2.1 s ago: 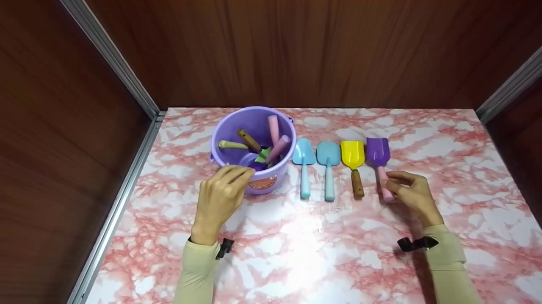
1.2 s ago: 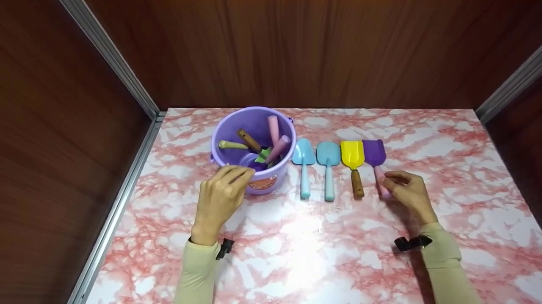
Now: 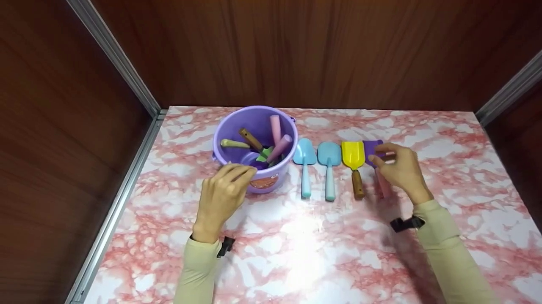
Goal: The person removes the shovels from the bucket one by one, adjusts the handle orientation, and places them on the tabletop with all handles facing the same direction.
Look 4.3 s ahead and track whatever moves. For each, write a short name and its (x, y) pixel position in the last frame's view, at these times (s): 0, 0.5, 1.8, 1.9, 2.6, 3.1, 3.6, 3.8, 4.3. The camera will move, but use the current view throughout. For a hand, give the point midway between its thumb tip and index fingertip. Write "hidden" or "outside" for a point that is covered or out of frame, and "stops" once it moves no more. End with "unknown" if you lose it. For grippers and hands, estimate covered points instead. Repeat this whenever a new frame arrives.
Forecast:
purple square shovel with pink handle: (268, 160) (268, 160) hidden hidden hidden (273, 152) (273, 148) (276, 137) (295, 121)
right hand: (376, 150) (338, 131) (265, 145) (265, 146) (266, 149) (258, 138) (279, 128) (289, 129) (321, 116)

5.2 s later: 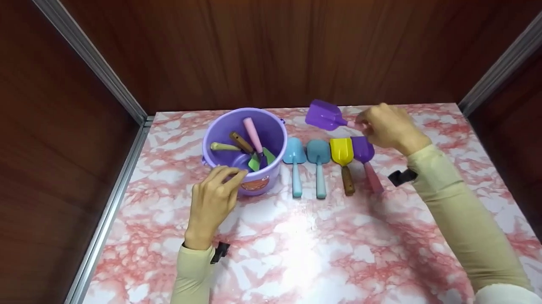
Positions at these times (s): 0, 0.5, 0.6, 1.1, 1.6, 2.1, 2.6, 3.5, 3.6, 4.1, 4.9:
purple square shovel with pink handle: (345, 123) (370, 133) (375, 137) (388, 149) (388, 158) (388, 160) (386, 161) (375, 164) stops
right hand: (368, 128) (385, 142) (389, 148) (400, 158) (399, 165) (401, 168) (398, 164) (359, 133) (350, 129) (298, 112) (260, 139)

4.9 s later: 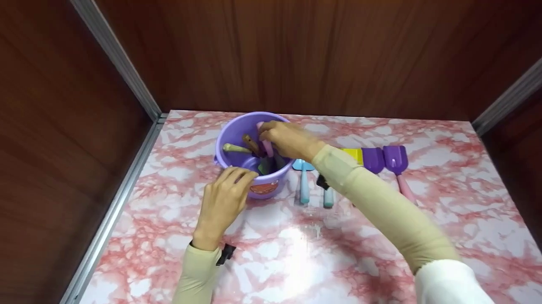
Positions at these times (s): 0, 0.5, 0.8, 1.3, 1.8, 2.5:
purple pointed trowel with pink handle: (271, 156) (271, 157) (270, 160) (275, 151) (278, 135) (324, 122)
right hand: (271, 143) (271, 146) (268, 145) (275, 133) (289, 119) (346, 115)

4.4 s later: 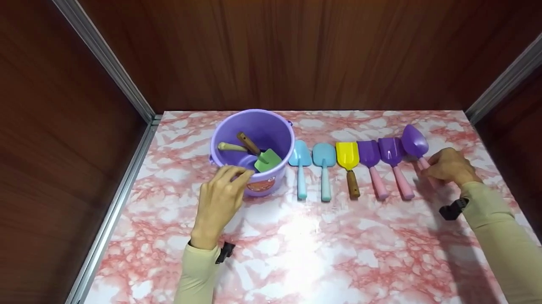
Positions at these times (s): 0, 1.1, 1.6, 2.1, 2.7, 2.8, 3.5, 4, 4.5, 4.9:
right hand: (429, 169) (425, 173) (427, 153) (401, 128) (326, 111) (315, 112) (254, 145) (252, 150) (261, 147) (265, 146)

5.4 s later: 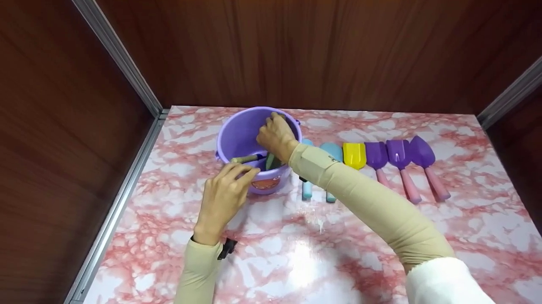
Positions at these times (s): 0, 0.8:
green shovel with wooden handle: (274, 149) (300, 112)
right hand: (272, 137) (314, 107)

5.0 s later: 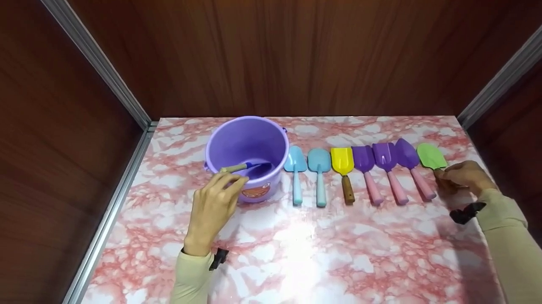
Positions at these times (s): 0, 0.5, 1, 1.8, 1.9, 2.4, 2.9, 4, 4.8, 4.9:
dark blue shovel with pale handle: (247, 165) (247, 165) (247, 165) (247, 165) (244, 166) (238, 168) (253, 160) (266, 154) (330, 117) (342, 117)
right hand: (443, 175) (407, 132) (301, 118) (242, 161) (241, 165) (236, 169) (253, 155) (272, 144) (345, 115) (355, 114)

